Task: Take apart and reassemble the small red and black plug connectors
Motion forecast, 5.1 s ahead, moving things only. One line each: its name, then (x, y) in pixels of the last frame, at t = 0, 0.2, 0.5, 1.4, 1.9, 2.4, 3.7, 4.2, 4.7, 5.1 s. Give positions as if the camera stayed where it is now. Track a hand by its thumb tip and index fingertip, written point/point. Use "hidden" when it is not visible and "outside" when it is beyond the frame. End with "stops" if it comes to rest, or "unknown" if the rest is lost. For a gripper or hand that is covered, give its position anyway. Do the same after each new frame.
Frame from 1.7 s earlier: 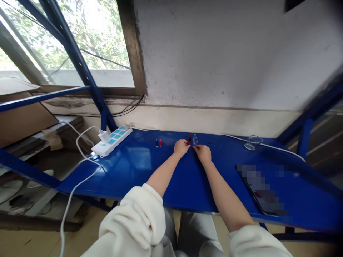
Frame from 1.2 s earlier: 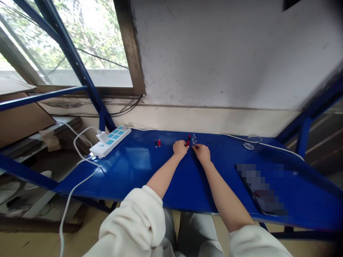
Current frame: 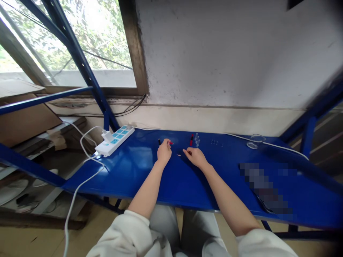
red connector sleeve: (170, 143) (182, 145) (182, 145) (179, 146) (174, 143) (187, 150) (192, 147) stops
black connector sleeve: (159, 142) (159, 142) (159, 142) (159, 142) (159, 142) (159, 142) hidden (164, 147) (165, 146) (180, 149)
clear connector body: hidden hidden hidden (183, 149) (181, 147) (199, 152) (198, 147) stops
clear connector body: (159, 145) (159, 145) (159, 145) (159, 145) (159, 145) (159, 145) hidden (169, 148) (170, 146) (184, 149)
left hand: (169, 144)/(171, 141) (177, 144)/(179, 143) (179, 144)/(180, 144) (177, 143)/(178, 143) (177, 142)/(177, 144) (190, 151)/(189, 150) (171, 140)/(170, 132) (159, 148)/(164, 143) (162, 148)/(165, 146) (177, 149)/(181, 148)
right hand: (184, 150)/(189, 156) (188, 143)/(187, 152) (187, 142)/(189, 151) (184, 147)/(183, 149) (184, 151)/(185, 153) (199, 153)/(199, 154) (196, 154)/(199, 156) (186, 154)/(190, 160) (184, 155)/(187, 161) (188, 148)/(186, 153)

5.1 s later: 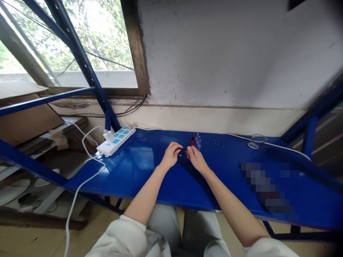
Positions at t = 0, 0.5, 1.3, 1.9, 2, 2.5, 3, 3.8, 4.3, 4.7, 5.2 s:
black connector sleeve: (181, 148) (184, 149) (181, 150) (178, 149) (178, 150) (175, 145) (186, 152) (191, 151) (190, 151) (183, 145) (185, 145)
clear connector body: (185, 148) (188, 149) (186, 150) (184, 149) (184, 149) (182, 149) (199, 152) (199, 153) (199, 152) (192, 151) (191, 149)
left hand: (178, 149)/(182, 148) (181, 149)/(183, 149) (179, 143)/(178, 153) (176, 142)/(177, 152) (177, 142)/(179, 150) (177, 143)/(178, 144) (190, 152)/(188, 152) (193, 152)/(191, 147) (190, 151)/(190, 149) (184, 145)/(184, 144) (184, 146)/(185, 142)
right hand: (189, 148)/(187, 153) (191, 146)/(190, 154) (188, 149)/(186, 155) (187, 151)/(184, 148) (186, 152)/(184, 149) (185, 153)/(183, 151) (200, 154)/(200, 155) (198, 154)/(200, 155) (199, 153)/(200, 155) (193, 154)/(192, 153) (192, 155)/(193, 156)

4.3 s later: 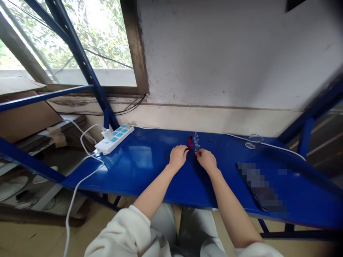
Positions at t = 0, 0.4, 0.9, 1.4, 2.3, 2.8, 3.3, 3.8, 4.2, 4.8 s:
black connector sleeve: (187, 150) (180, 145) (182, 144) (186, 150) (186, 150) (159, 140) stops
clear connector body: (197, 151) (190, 150) (188, 148) (190, 151) (188, 151) hidden hidden hidden (158, 145) (158, 145)
left hand: (187, 150)/(188, 149) (181, 145)/(181, 143) (182, 145)/(183, 142) (188, 150)/(190, 144) (188, 151)/(186, 153) (162, 143)/(160, 145) (159, 146)/(157, 147) (167, 139)/(165, 133) (192, 152)/(195, 142) (187, 149)/(188, 149)
right hand: (196, 153)/(197, 154) (190, 153)/(189, 153) (189, 154)/(190, 155) (190, 153)/(191, 153) (187, 154)/(189, 155) (185, 154)/(185, 155) (187, 152)/(186, 153) (202, 149)/(201, 151) (199, 152)/(200, 151) (195, 150)/(197, 150)

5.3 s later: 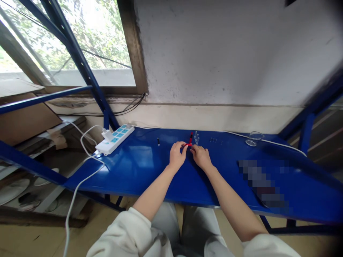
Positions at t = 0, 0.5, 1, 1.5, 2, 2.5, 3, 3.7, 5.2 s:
red connector sleeve: (188, 145) (186, 144) (191, 150) (188, 148) (166, 142) (163, 142) stops
clear connector body: (193, 147) (191, 147) (191, 149) (191, 150) (166, 145) (163, 145) stops
left hand: (187, 146)/(187, 145) (185, 145)/(186, 143) (188, 148)/(190, 148) (164, 140)/(166, 141) (144, 140)/(147, 142) (145, 140)/(148, 142) (157, 143)/(159, 144) (191, 146)/(193, 138) (190, 142)/(192, 141)
right hand: (192, 150)/(192, 151) (192, 151)/(191, 151) (192, 151)/(192, 153) (186, 150)/(187, 151) (164, 145)/(166, 146) (162, 145)/(163, 146) (172, 139)/(172, 138) (199, 146)/(200, 144) (196, 147)/(196, 147)

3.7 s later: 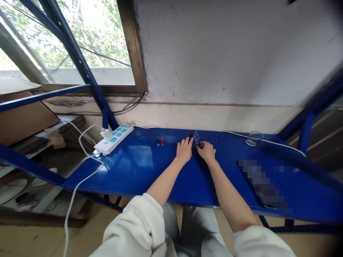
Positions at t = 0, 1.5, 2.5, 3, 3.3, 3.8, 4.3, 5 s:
red connector sleeve: hidden (191, 141) (194, 146) (175, 144) (169, 142) stops
clear connector body: (198, 144) (195, 145) (195, 149) (176, 147) (169, 145) stops
left hand: (190, 146)/(193, 137) (190, 141)/(192, 141) (173, 139)/(175, 139) (156, 139)/(158, 140) (160, 141)/(161, 141) (159, 141)/(161, 142) (171, 148)/(174, 147) (190, 144)/(193, 134)
right hand: (198, 146)/(200, 143) (196, 146)/(196, 147) (193, 148)/(194, 149) (175, 147)/(175, 148) (169, 145)/(170, 145) (167, 145)/(169, 144) (177, 142)/(178, 142) (195, 146)/(194, 142)

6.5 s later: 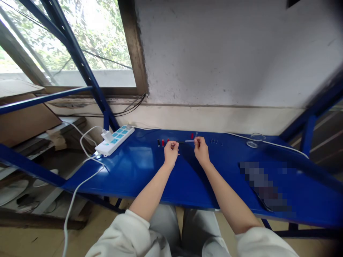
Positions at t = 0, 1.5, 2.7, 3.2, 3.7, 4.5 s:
red connector sleeve: (192, 136) (192, 136) (192, 136) (188, 147) stops
clear connector body: (190, 141) (178, 146) (173, 145) (173, 145) hidden hidden
left hand: (178, 144)/(177, 144) (164, 137)/(165, 137) (188, 150)/(189, 152) (186, 149)/(189, 144) (182, 145)/(182, 143) (185, 147)/(185, 145)
right hand: (196, 140)/(194, 140) (176, 147)/(177, 147) (190, 139)/(192, 138) (189, 148)/(188, 149) (191, 146)/(188, 146) (187, 148)/(187, 146)

